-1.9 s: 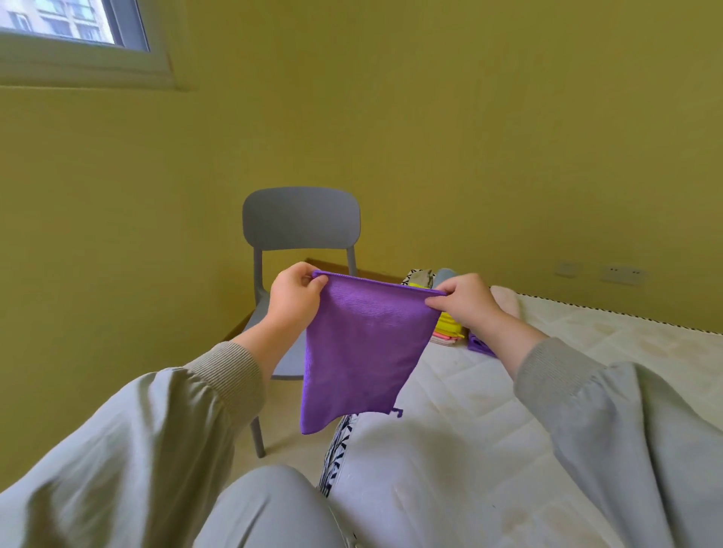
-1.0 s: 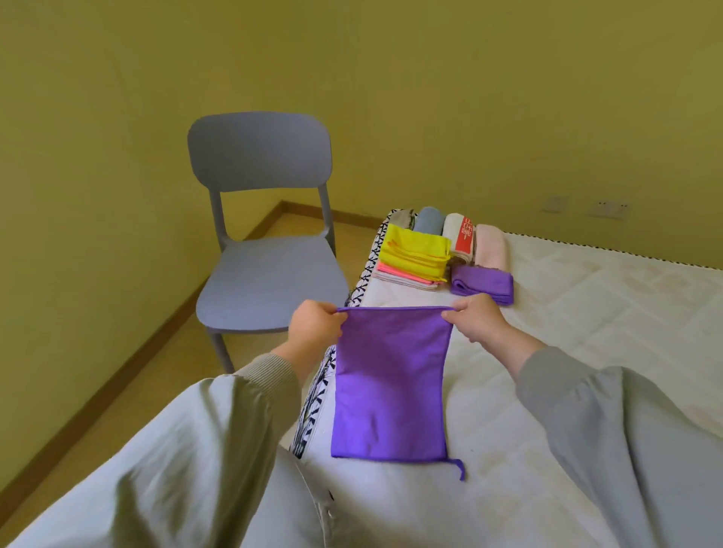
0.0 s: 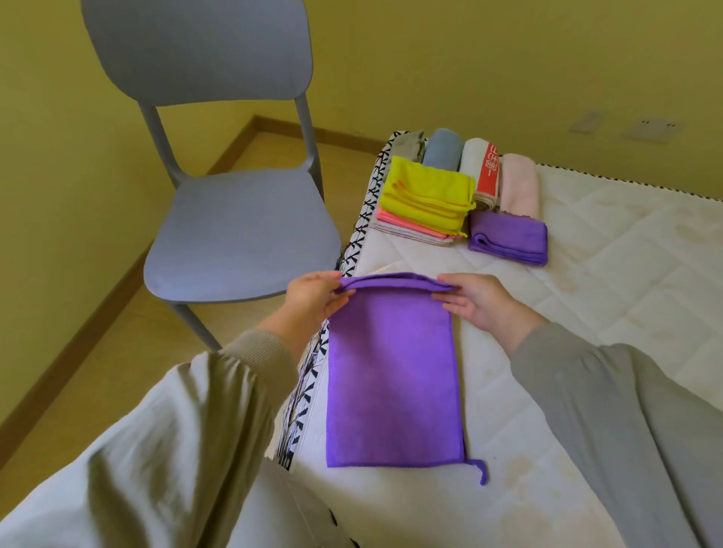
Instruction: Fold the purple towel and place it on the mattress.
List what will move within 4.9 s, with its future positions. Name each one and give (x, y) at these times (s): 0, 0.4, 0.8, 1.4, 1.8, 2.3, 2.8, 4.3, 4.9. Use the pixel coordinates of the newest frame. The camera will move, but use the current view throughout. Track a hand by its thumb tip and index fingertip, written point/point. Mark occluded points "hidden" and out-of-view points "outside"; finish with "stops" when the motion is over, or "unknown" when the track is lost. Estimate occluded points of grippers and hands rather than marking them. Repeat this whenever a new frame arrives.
purple towel: (394, 373) (393, 345) (395, 363) (392, 372) (397, 372) (401, 387) (402, 388) (403, 387) (414, 385)
left hand: (336, 287)/(341, 277) (332, 279)/(344, 267) (331, 361)/(345, 353) (322, 409)/(338, 404) (359, 404)/(348, 394) (327, 356)/(333, 366) (336, 350)/(339, 354) (371, 370)/(375, 346) (379, 383)/(362, 337)
right hand: (440, 280)/(438, 278) (444, 261)/(444, 259) (453, 344)/(450, 338) (453, 405)/(446, 400) (448, 386)/(449, 376) (383, 361)/(392, 325) (389, 369)/(394, 339) (395, 367)/(399, 340) (430, 344)/(436, 338)

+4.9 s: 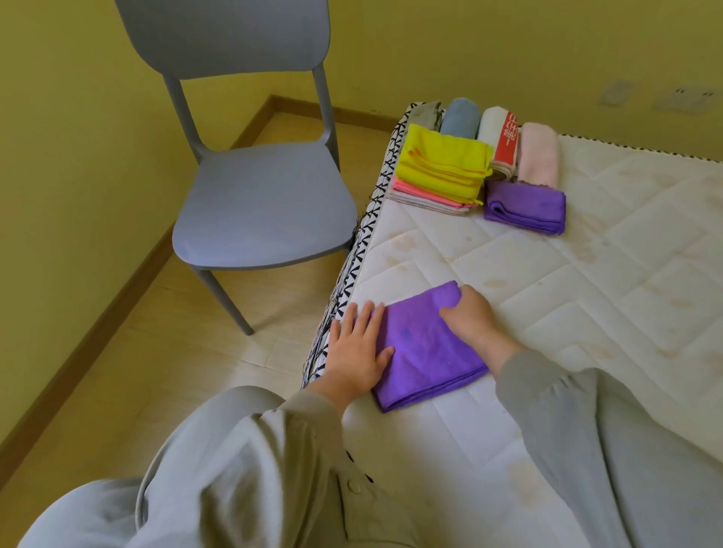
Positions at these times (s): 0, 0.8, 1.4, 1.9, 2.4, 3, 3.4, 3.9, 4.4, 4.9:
purple towel: (427, 346) (365, 278) (359, 227) (355, 222) (368, 241) (407, 347) stops
left hand: (393, 343)/(378, 300) (353, 242)/(365, 243) (323, 198)/(332, 179) (299, 189)/(301, 155) (293, 180)/(320, 176) (348, 331)/(339, 296) (365, 333)/(365, 305) (363, 310)/(363, 274) (375, 294)/(354, 295) (377, 285)/(364, 284)
right hand: (444, 308)/(450, 302) (420, 133)/(440, 112) (420, 141)/(385, 152) (406, 180)/(403, 81) (423, 177)/(416, 151) (451, 294)/(466, 293) (434, 309)/(443, 315) (423, 304)/(419, 291) (417, 298)/(418, 304) (426, 297)/(432, 303)

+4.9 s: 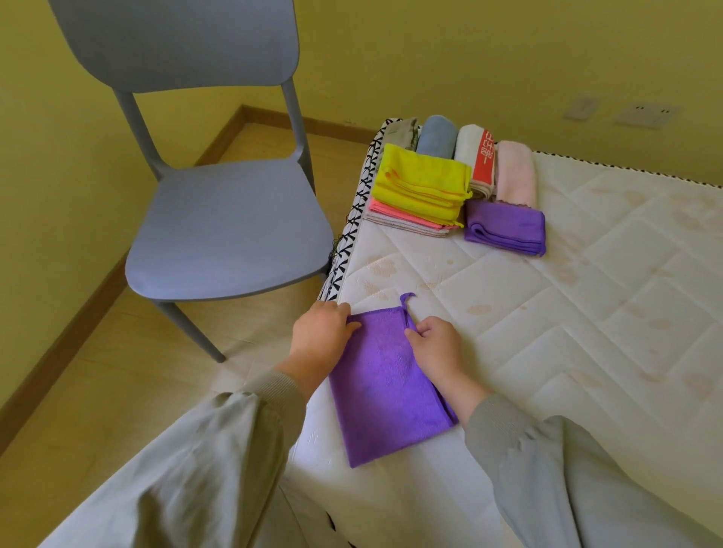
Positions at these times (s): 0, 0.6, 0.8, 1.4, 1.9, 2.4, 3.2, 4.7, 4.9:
purple towel: (390, 382) (381, 368) (385, 371) (386, 370) (391, 375) (391, 379) (391, 373) (396, 400) (390, 402)
left hand: (356, 318)/(342, 316) (434, 438)/(418, 404) (412, 409)/(406, 414) (428, 432)/(425, 432) (380, 389)/(380, 353) (347, 374)/(347, 370) (341, 367)/(356, 360) (393, 411)/(383, 362) (387, 414)/(369, 361)
right hand: (408, 328)/(415, 335) (435, 394)/(458, 407) (442, 404)/(461, 411) (454, 405)/(453, 400) (435, 387)/(445, 389) (417, 353)/(424, 353) (423, 363)/(416, 353) (425, 370)/(414, 333) (404, 396)/(405, 371)

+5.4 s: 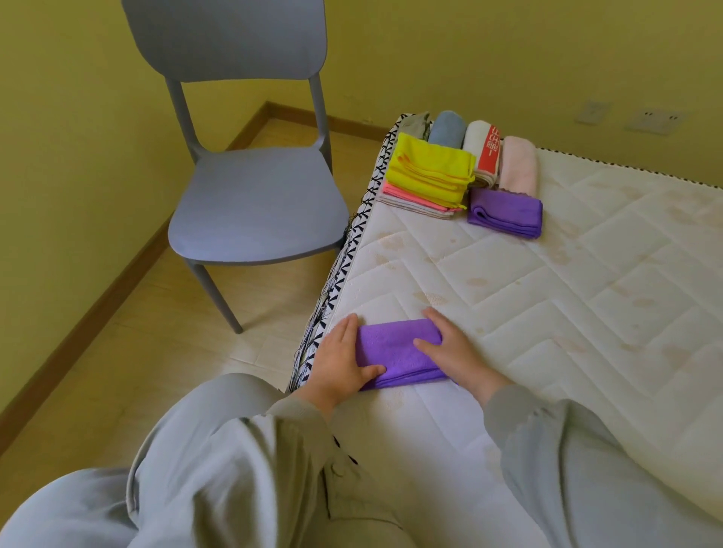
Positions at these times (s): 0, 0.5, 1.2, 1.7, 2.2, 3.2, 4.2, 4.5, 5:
purple towel: (398, 353) (400, 353) (405, 351) (386, 334) (414, 251) (508, 202) stops
left hand: (386, 362)/(355, 308) (368, 343)/(352, 338) (375, 346)/(384, 334) (353, 317)/(358, 318) (365, 240)/(374, 250) (422, 260)/(407, 237) (423, 257)/(410, 232) (422, 257)/(410, 230) (404, 253)/(398, 222)
right hand: (415, 337)/(422, 310) (479, 326)/(467, 322) (424, 328)/(415, 330) (403, 333)/(393, 328) (433, 249)/(429, 241) (525, 207)/(522, 206) (488, 211)/(501, 196) (487, 207)/(499, 194) (466, 216)/(482, 192)

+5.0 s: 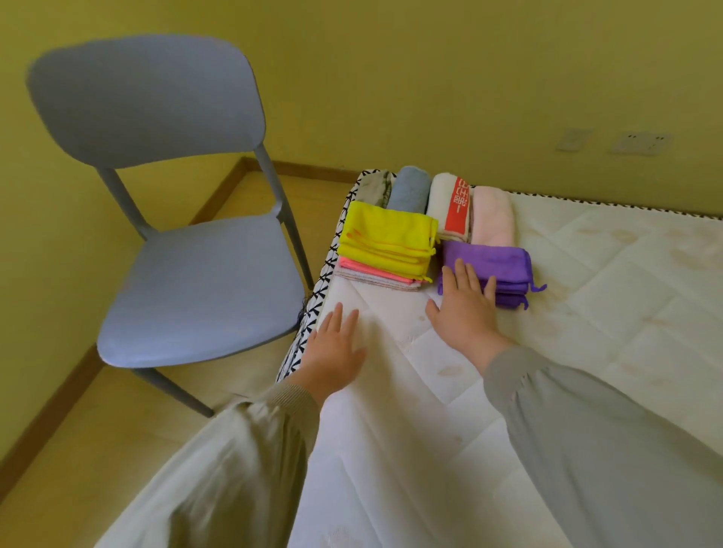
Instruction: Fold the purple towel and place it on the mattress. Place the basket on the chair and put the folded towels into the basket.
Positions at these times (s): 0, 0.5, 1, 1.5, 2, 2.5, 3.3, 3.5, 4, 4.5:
left hand: (362, 343)/(354, 304) (271, 266)/(251, 166) unknown
right hand: (430, 294)/(447, 262) (342, 227)/(366, 157) unknown

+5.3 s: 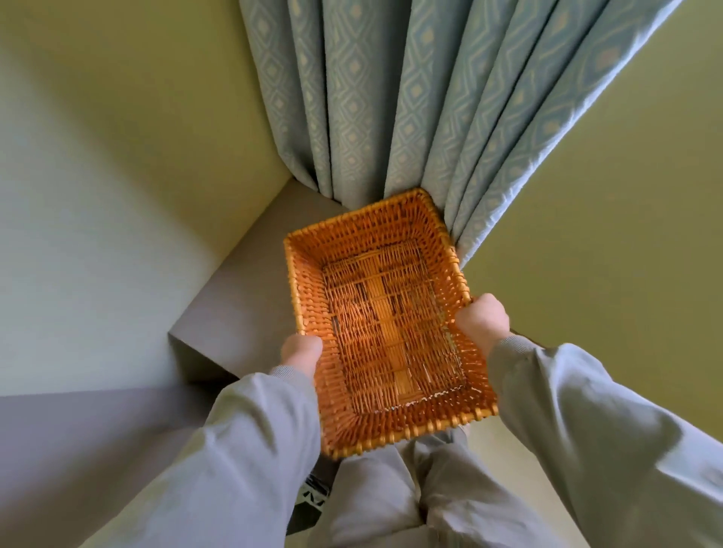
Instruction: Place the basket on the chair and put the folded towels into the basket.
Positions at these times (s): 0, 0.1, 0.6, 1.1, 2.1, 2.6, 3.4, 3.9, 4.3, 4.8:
wicker basket: (386, 322) (401, 328) (548, 371) outside outside outside outside outside outside outside
left hand: (314, 347)/(310, 349) (340, 364)/(337, 368) (477, 401)/(479, 402) outside outside outside outside outside outside outside
right hand: (467, 312)/(462, 317) (489, 315)/(484, 319) (664, 379)/(660, 379) outside outside unknown

